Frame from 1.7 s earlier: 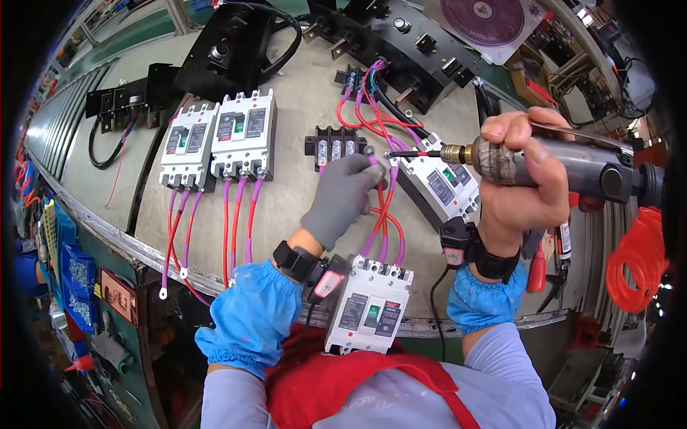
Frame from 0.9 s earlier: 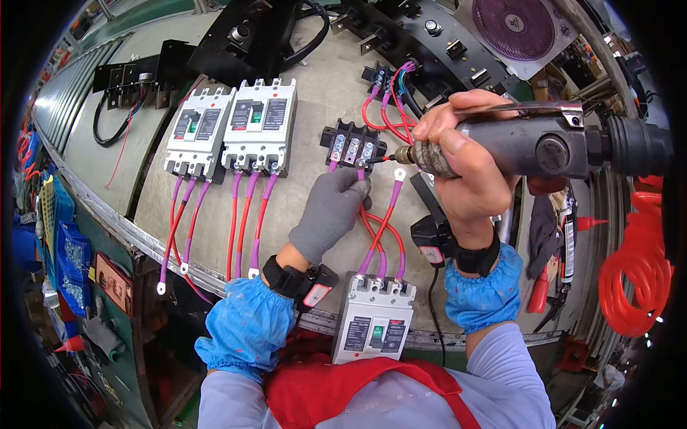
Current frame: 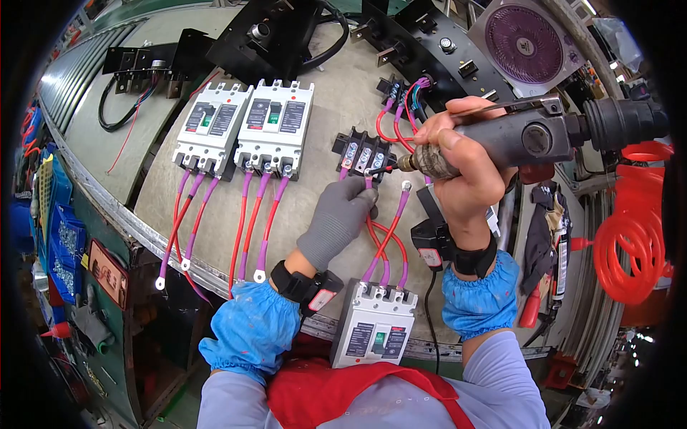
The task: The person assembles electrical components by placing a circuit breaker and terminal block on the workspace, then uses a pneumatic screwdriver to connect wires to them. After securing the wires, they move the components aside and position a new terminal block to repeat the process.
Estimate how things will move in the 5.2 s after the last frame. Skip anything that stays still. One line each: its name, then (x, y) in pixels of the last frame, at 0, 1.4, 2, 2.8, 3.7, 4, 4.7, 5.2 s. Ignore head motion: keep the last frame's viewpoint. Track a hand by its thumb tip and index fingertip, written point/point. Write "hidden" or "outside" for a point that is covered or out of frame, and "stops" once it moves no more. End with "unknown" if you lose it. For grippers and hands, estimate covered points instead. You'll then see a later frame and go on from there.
pneumatic screwdriver: (515, 142) (497, 129) (495, 131) (470, 99) (432, 64) (402, 50) (421, 52) (419, 67)
left hand: (372, 195)/(374, 197) (347, 183)/(330, 194) (365, 191)/(333, 195) (366, 194)/(339, 181) (368, 194)/(351, 193) (366, 193)/(356, 191) stops
right hand: (448, 132)/(456, 99) (437, 126)/(443, 96) (431, 124)/(438, 98) (400, 105)/(415, 86) (380, 93)/(390, 75) (365, 91)/(367, 69) (377, 87)/(388, 88) (374, 102)/(382, 82)

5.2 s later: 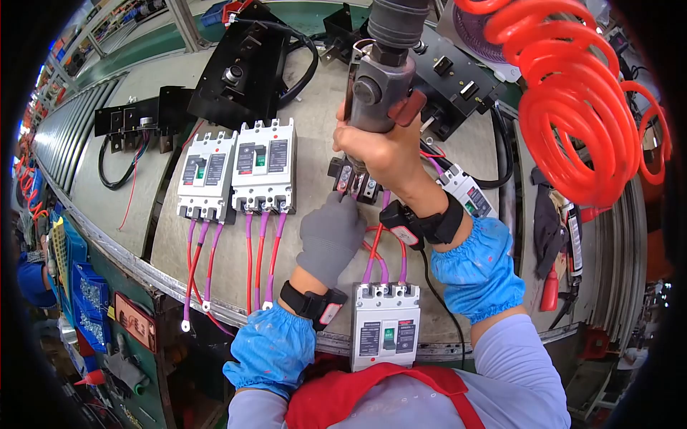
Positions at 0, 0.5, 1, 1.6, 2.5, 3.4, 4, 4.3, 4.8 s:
pneumatic screwdriver: (376, 90) (383, 87) (447, 108) (551, 212) (558, 222) (544, 177) (480, 157) (443, 138) (415, 111)
left hand: (357, 218)/(348, 212) (357, 217)/(346, 213) (351, 223)/(339, 224) (335, 228)/(351, 218) (346, 221)/(363, 217) (374, 223)/(359, 218) (362, 222)/(351, 223) (349, 225)/(341, 228) (347, 227)/(341, 228)
right hand: (340, 135)/(343, 114) (341, 134)/(345, 109) (380, 151)/(385, 113) (495, 219)/(486, 153) (501, 239)/(496, 165) (489, 174)/(487, 127) (406, 166)/(407, 125) (370, 165)/(367, 130) (353, 146)/(354, 116)

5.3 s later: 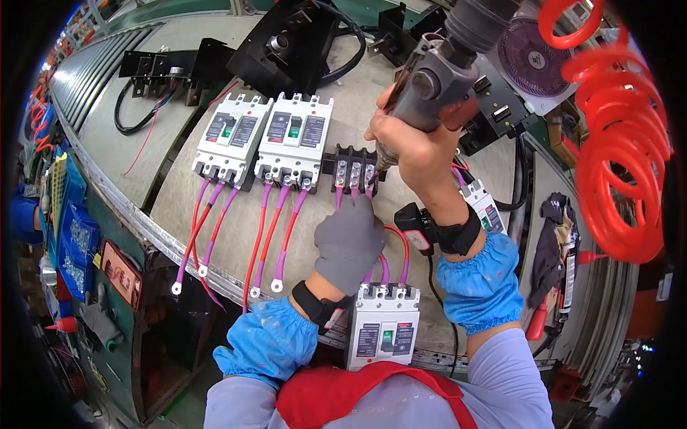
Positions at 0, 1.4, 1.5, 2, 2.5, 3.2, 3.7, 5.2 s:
pneumatic screwdriver: (429, 86) (438, 95) (438, 95) (570, 130) (578, 338) (514, 389) (507, 391) (489, 369)
white circuit breaker with red wires: (384, 328) (384, 328) (384, 328) (384, 328) (384, 328) (394, 334) (421, 251) (424, 216)
black terminal block: (353, 171) (353, 171) (353, 171) (353, 171) (353, 171) (392, 223) (377, 143) (348, 99)
left hand: (370, 218)/(362, 211) (370, 215)/(362, 214) (370, 215)/(362, 214) (373, 225)/(335, 212) (379, 214)/(344, 206) (403, 380)/(403, 339) (444, 299)/(421, 242) (215, 341)/(202, 328)
right hand: (382, 118)/(384, 99) (388, 127)/(388, 105) (387, 126)/(387, 103) (517, 140)/(516, 105) (551, 345)/(555, 320) (500, 391)/(500, 383) (489, 397)/(491, 388) (468, 368)/(465, 361)

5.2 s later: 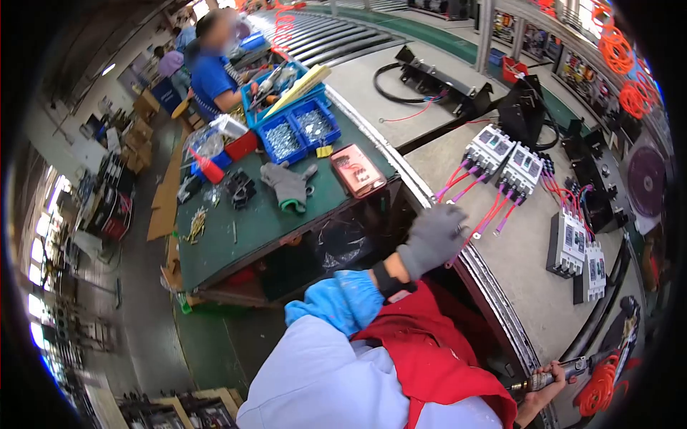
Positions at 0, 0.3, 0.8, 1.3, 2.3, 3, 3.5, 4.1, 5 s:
pneumatic screwdriver: (569, 371) (572, 345) (561, 339) (567, 339) (568, 356) (572, 375) (582, 363) (610, 324) (607, 271)
black terminal block: (240, 184) (240, 184) (238, 178) (222, 173) (477, 208) (529, 262) stops
left hand: (467, 229)/(464, 218) (285, 185)/(273, 176) (253, 189)/(230, 165) (228, 177)/(217, 164) (469, 198)/(485, 202) (535, 258)/(524, 235) (522, 260)/(543, 237) (518, 271)/(538, 246) (521, 276)/(537, 260)
right hand: (557, 365)/(555, 361) (558, 342)/(556, 339) (555, 333)/(553, 330) (557, 335)/(556, 333) (559, 352)/(560, 346) (559, 374)/(560, 368) (570, 362)/(572, 354) (591, 316)/(597, 303) (584, 260)/(590, 250)

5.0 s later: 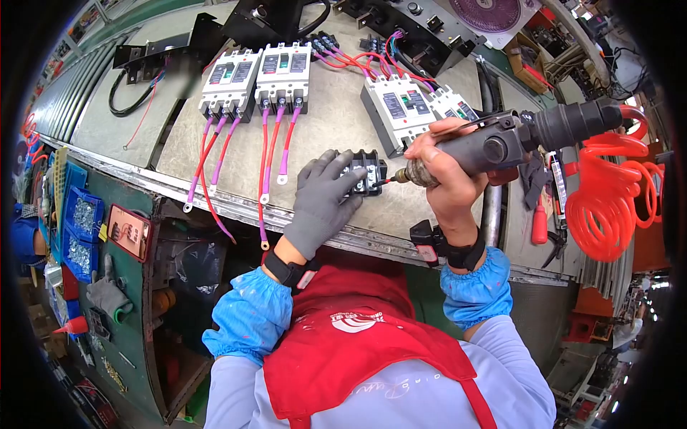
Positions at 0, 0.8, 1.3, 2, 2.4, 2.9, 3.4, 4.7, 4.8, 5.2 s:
pneumatic screwdriver: (488, 146) (453, 68) (462, 66) (445, 97) (473, 120) (498, 130) (464, 126) (472, 138) (491, 141) (468, 128)
black terminal block: (363, 175) hidden hidden (362, 174) (361, 175) (355, 177) stops
left hand: (357, 201)/(364, 170) (434, 160)/(475, 118) (457, 148)/(469, 123) (365, 198)/(365, 176) (366, 197)/(362, 171) (336, 201)/(341, 200) (351, 195)/(343, 178) (356, 195)/(355, 187) (355, 192)/(351, 182) (326, 190)/(318, 182)
right hand: (432, 150)/(434, 126) (384, 135)/(388, 119) (403, 148)/(405, 135) (392, 129)/(398, 113) (411, 136)/(418, 115) (438, 136)/(439, 114) (407, 138)/(411, 114) (422, 142)/(416, 113) (437, 142)/(430, 110) (400, 147)/(404, 113)

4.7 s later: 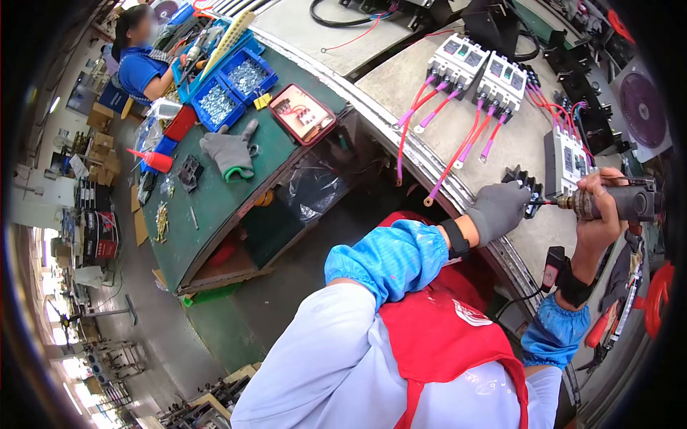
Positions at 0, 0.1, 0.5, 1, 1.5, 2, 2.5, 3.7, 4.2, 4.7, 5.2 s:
pneumatic screwdriver: (623, 204) (632, 210) (624, 196) (614, 188) (602, 175) (605, 162) (604, 154) (598, 166) (608, 170) (598, 152) (625, 196)
left hand: (521, 207)/(523, 200) (524, 203)/(524, 194) (507, 188)/(500, 179) (511, 201)/(505, 189) (511, 201)/(506, 191) (512, 201)/(507, 192) (511, 201)/(506, 192) (510, 200)/(505, 193) (512, 199)/(506, 193) (512, 200)/(505, 194) (521, 206)/(521, 191)
right hand: (599, 189)/(601, 170) (609, 193)/(611, 173) (591, 183)/(597, 165) (581, 176)/(587, 161) (566, 178)/(567, 154) (570, 158)/(576, 145) (570, 157)/(572, 142) (559, 169)/(563, 148) (570, 176)/(571, 154) (559, 157)/(565, 142) (591, 186)/(596, 169)

